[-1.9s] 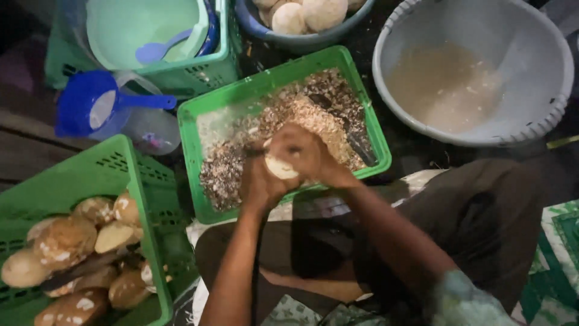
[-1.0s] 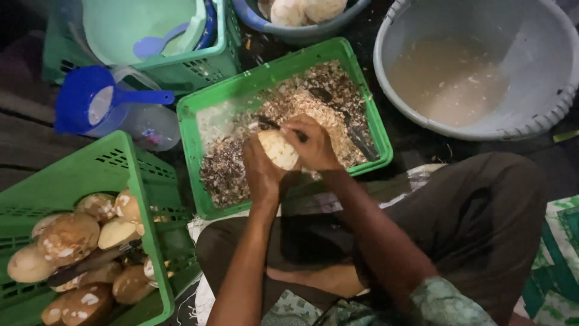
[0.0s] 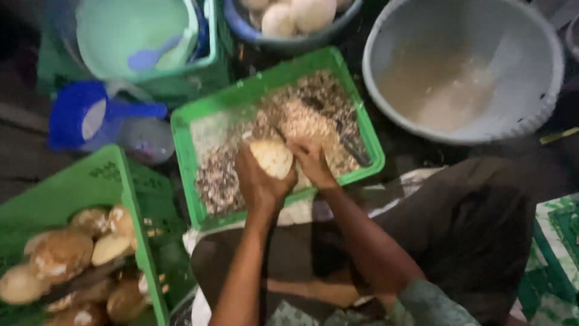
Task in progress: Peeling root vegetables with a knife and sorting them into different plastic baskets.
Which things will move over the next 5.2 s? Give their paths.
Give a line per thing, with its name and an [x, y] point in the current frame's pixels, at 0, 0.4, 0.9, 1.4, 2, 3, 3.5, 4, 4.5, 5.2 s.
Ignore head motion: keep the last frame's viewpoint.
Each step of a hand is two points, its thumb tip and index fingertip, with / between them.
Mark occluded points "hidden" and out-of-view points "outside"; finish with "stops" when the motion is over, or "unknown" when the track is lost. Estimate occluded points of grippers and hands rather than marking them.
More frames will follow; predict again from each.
small dark knife: [286, 139] [265, 131] [281, 133] [304, 133] [285, 139] [307, 131] [275, 131] [263, 140] [276, 137] [269, 141]
left hand: [295, 169]/[247, 140] [296, 180]/[252, 142] [293, 160]/[246, 139] [301, 179]/[255, 136] [294, 162]/[254, 140] [295, 184]/[260, 145] [299, 178]/[264, 142] [292, 176]/[267, 150] [295, 178]/[270, 145] [294, 173]/[263, 133]
right hand: [289, 140]/[287, 140] [269, 142]/[274, 141] [283, 140]/[280, 139] [303, 135]/[303, 138] [287, 144]/[286, 141] [309, 137]/[307, 136] [278, 140]/[279, 139] [268, 136]/[267, 133] [272, 145]/[271, 139] [276, 151]/[275, 146]

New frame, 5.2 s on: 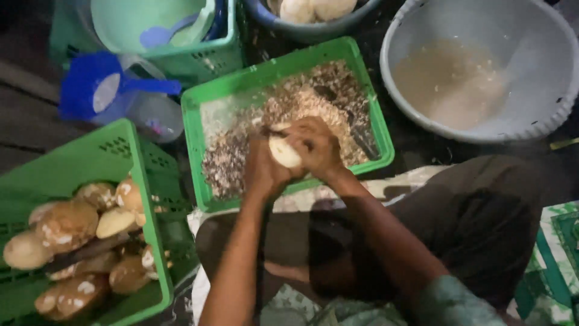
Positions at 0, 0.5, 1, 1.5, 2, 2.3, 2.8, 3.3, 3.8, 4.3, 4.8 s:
pale partly peeled root vegetable: [284, 149] [286, 147] [286, 153] [283, 139] [275, 140] [283, 152] [286, 147] [290, 154] [288, 140] [288, 140] [283, 136]
small dark knife: [281, 135] [296, 129] [306, 144] [313, 126] [260, 168] [325, 124] [326, 112] [275, 135] [278, 129] [291, 125] [274, 123]
left hand: [304, 168]/[276, 126] [309, 165]/[273, 130] [309, 163]/[270, 129] [312, 162]/[264, 129] [302, 159]/[282, 147] [304, 178]/[265, 137] [300, 174]/[275, 119] [311, 164]/[282, 127] [312, 156]/[279, 124] [313, 158]/[278, 122] [304, 145]/[282, 123]
right hand: [287, 145]/[286, 140] [299, 138]/[296, 138] [305, 142]/[306, 139] [310, 132]/[309, 132] [273, 150]/[277, 146] [323, 133]/[322, 129] [329, 122]/[325, 121] [289, 128]/[288, 125] [291, 130]/[291, 127] [299, 128]/[299, 124] [284, 133]/[285, 129]

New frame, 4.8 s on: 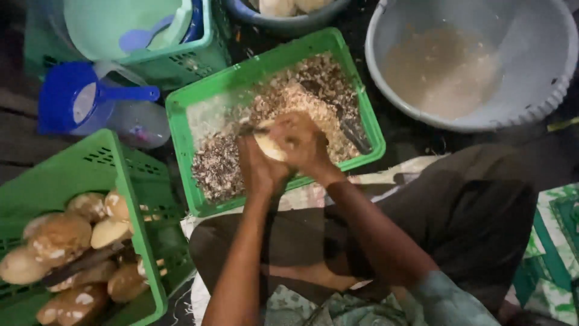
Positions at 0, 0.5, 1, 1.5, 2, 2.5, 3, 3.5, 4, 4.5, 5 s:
pale partly peeled root vegetable: [271, 142] [277, 139] [281, 146] [279, 148] [283, 154] [284, 144] [285, 148] [284, 147] stops
small dark knife: [261, 130] [290, 126] [318, 120] [277, 120] [292, 130] [293, 127] [289, 125] [308, 130] [280, 120] [301, 131] [275, 128]
left hand: [293, 150]/[269, 129] [300, 160]/[259, 126] [300, 172]/[267, 123] [301, 162]/[267, 128] [301, 166]/[260, 124] [308, 171]/[269, 125] [303, 166]/[265, 128] [303, 172]/[262, 128] [305, 170]/[270, 125] [305, 166]/[262, 124] [306, 164]/[267, 130]
right hand: [272, 140]/[272, 135] [287, 139]/[288, 134] [324, 127]/[321, 124] [275, 128]/[278, 123] [292, 132]/[292, 129] [293, 134]/[292, 133] [291, 133]/[290, 128] [307, 130]/[310, 132] [283, 129]/[286, 124] [300, 134]/[301, 131] [278, 137]/[281, 131]

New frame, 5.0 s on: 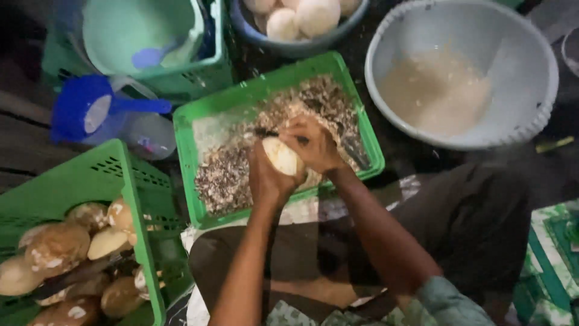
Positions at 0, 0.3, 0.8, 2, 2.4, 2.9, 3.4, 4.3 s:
pale partly peeled root vegetable: [281, 157] [279, 151] [276, 157] [287, 154] [283, 151] stops
small dark knife: [275, 134] [257, 138] [278, 138] [290, 127] [285, 138] [295, 138] [307, 120] [287, 134]
left hand: [304, 170]/[267, 136] [305, 169]/[270, 144] [302, 164]/[264, 144] [309, 171]/[272, 131] [306, 153]/[270, 125] [304, 168]/[271, 124] [304, 163]/[260, 132] [301, 155]/[265, 132]
right hand: [277, 142]/[280, 137] [268, 143]/[267, 138] [283, 141]/[285, 140] [288, 136]/[287, 130] [291, 135]/[291, 131] [297, 135]/[297, 131] [306, 137]/[305, 133] [293, 137]/[290, 133]

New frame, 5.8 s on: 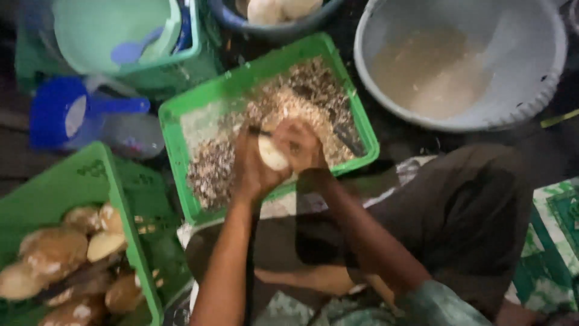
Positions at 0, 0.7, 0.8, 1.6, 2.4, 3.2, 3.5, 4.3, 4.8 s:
pale partly peeled root vegetable: [272, 152] [276, 142] [275, 155] [263, 141] [267, 165] [260, 152] [257, 158] [265, 153] [268, 159]
small dark knife: [269, 134] [292, 121] [290, 137] [255, 150] [300, 126] [300, 127] [246, 146] [269, 128] [282, 141]
left hand: [292, 156]/[270, 131] [296, 156]/[258, 118] [295, 153]/[261, 123] [286, 150]/[265, 132] [265, 187]/[260, 138] [283, 176]/[242, 129] [282, 162]/[251, 135] [288, 175]/[252, 136] [271, 153]/[251, 135]
right hand: [275, 139]/[274, 134] [293, 143]/[296, 136] [292, 143]/[293, 136] [267, 148]/[269, 142] [300, 131]/[300, 135] [303, 132]/[301, 138] [258, 153]/[262, 150] [269, 138]/[271, 139] [278, 140]/[279, 137]

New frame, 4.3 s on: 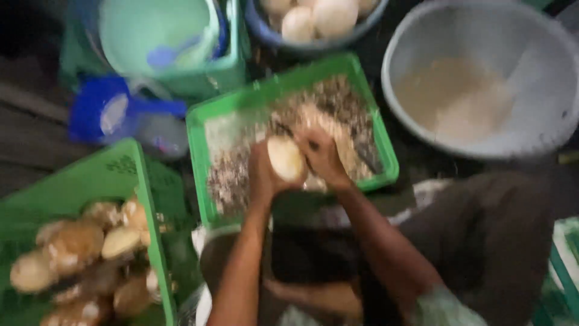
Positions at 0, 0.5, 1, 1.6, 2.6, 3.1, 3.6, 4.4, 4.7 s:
pale partly peeled root vegetable: [286, 158] [287, 165] [288, 160] [282, 160] [285, 160] [284, 160] [286, 145] [288, 161] [286, 153]
small dark knife: [294, 135] [304, 149] [290, 134] [294, 147] [320, 138] hidden hidden [283, 133] [293, 128]
left hand: [305, 182]/[275, 141] [291, 159]/[273, 140] [310, 173]/[269, 140] [304, 176]/[264, 136] [311, 175]/[259, 140] [306, 170]/[280, 137] [305, 170]/[275, 132] stops
right hand: [292, 145]/[294, 146] [300, 147]/[301, 145] [290, 142]/[293, 144] [297, 147]/[295, 146] [322, 138]/[320, 140] [286, 151]/[286, 148] [294, 150]/[297, 150] [283, 135]/[284, 133] [296, 135]/[298, 132]

